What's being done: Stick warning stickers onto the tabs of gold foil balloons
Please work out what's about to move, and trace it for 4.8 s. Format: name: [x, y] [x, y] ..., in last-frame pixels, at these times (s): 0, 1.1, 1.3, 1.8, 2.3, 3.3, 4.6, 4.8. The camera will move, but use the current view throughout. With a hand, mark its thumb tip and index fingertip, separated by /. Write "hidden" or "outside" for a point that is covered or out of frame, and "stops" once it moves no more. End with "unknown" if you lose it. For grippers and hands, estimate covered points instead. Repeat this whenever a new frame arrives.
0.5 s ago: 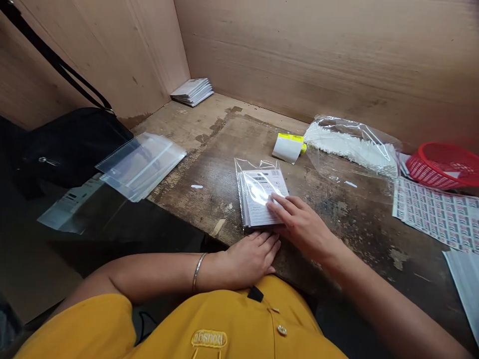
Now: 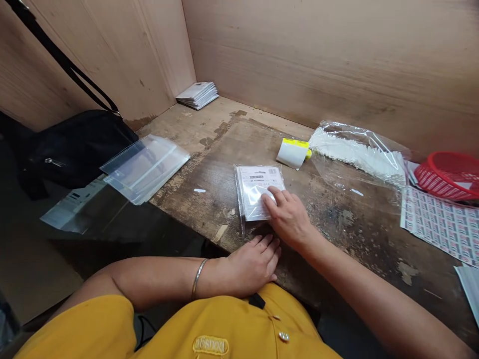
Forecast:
stack of white packets in a clear plastic bag: [260, 192] [260, 192] [260, 192] [268, 188] [266, 189] [266, 184] [271, 194] [271, 194]
left hand: [278, 278]/[280, 249] [271, 258]/[272, 239] [239, 172]/[238, 166] [261, 186]/[251, 167] [275, 269]/[275, 235] [278, 263]/[277, 231] [248, 230]/[259, 224] [243, 235]/[253, 233]
right hand: [268, 208]/[264, 200] [270, 218]/[269, 193] [295, 189]/[301, 174] [282, 201]/[297, 179] [276, 212]/[271, 194] [269, 201]/[270, 197] [276, 243]/[266, 226] [277, 242]/[266, 226]

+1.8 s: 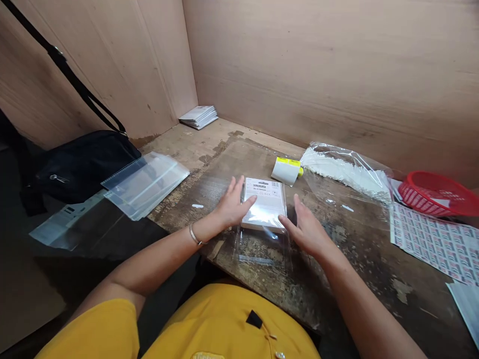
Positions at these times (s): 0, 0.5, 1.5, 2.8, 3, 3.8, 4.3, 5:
left hand: [257, 203]/[247, 184] [272, 289]/[272, 252] [275, 282]/[273, 248] [245, 247]/[255, 240] [240, 252]/[249, 250] [232, 259]/[246, 256] stops
right hand: [277, 217]/[290, 196] [271, 228]/[267, 210] [265, 218]/[266, 214] [272, 260]/[263, 243] [273, 260]/[262, 242] [252, 267]/[246, 261] [247, 275]/[240, 270] [244, 265]/[244, 271]

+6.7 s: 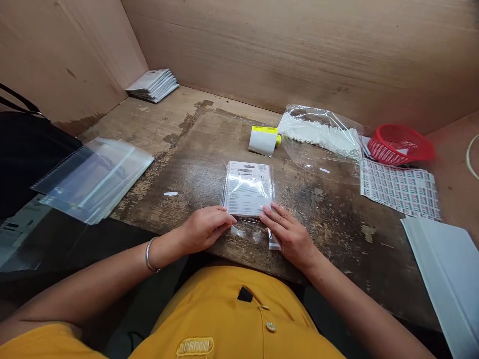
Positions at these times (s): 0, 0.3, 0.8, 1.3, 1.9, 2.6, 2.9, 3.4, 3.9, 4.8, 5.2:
left hand: [227, 227]/[233, 229] [231, 221]/[238, 220] [233, 204]/[232, 209] [228, 192]/[228, 194] [223, 191]/[224, 187] [237, 224]/[230, 195] [222, 195]/[226, 193] [259, 131]/[258, 134] [269, 141]/[268, 138] [265, 132]/[266, 138] [266, 133]/[267, 140]
right hand: [271, 228]/[258, 216] [270, 228]/[260, 219] [271, 206]/[268, 210] [272, 198]/[271, 205] [275, 192]/[277, 190] [269, 217]/[265, 195] [293, 190]/[287, 183] [268, 133]/[268, 138] [266, 138]/[266, 134] [267, 139]/[266, 139] [267, 139]/[266, 143]

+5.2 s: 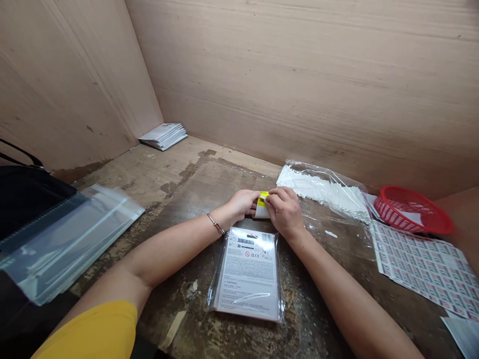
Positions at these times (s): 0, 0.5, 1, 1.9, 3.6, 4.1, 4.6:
roll of yellow stickers on white backing: [262, 205] [265, 196] stops
yellow barcode sticker: [264, 197] [303, 266] [262, 286] [245, 286] hidden hidden hidden
left hand: [265, 192]/[266, 198] [250, 270]/[257, 264] [224, 324]/[239, 308] [229, 320]/[242, 306] unknown
right hand: [266, 199]/[265, 203] [314, 265]/[317, 269] [263, 280]/[271, 286] [250, 278]/[253, 286] outside unknown

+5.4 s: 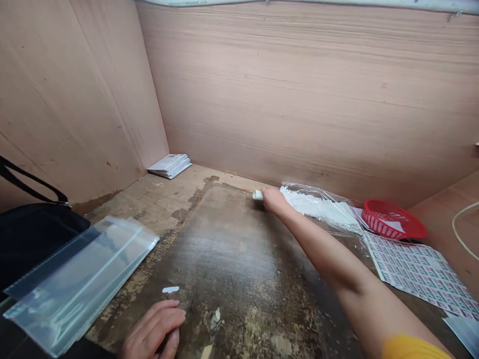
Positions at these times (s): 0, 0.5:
roll of yellow stickers on white backing: [260, 195] [265, 185]
right hand: [260, 202]/[261, 195] [267, 193]/[271, 175]

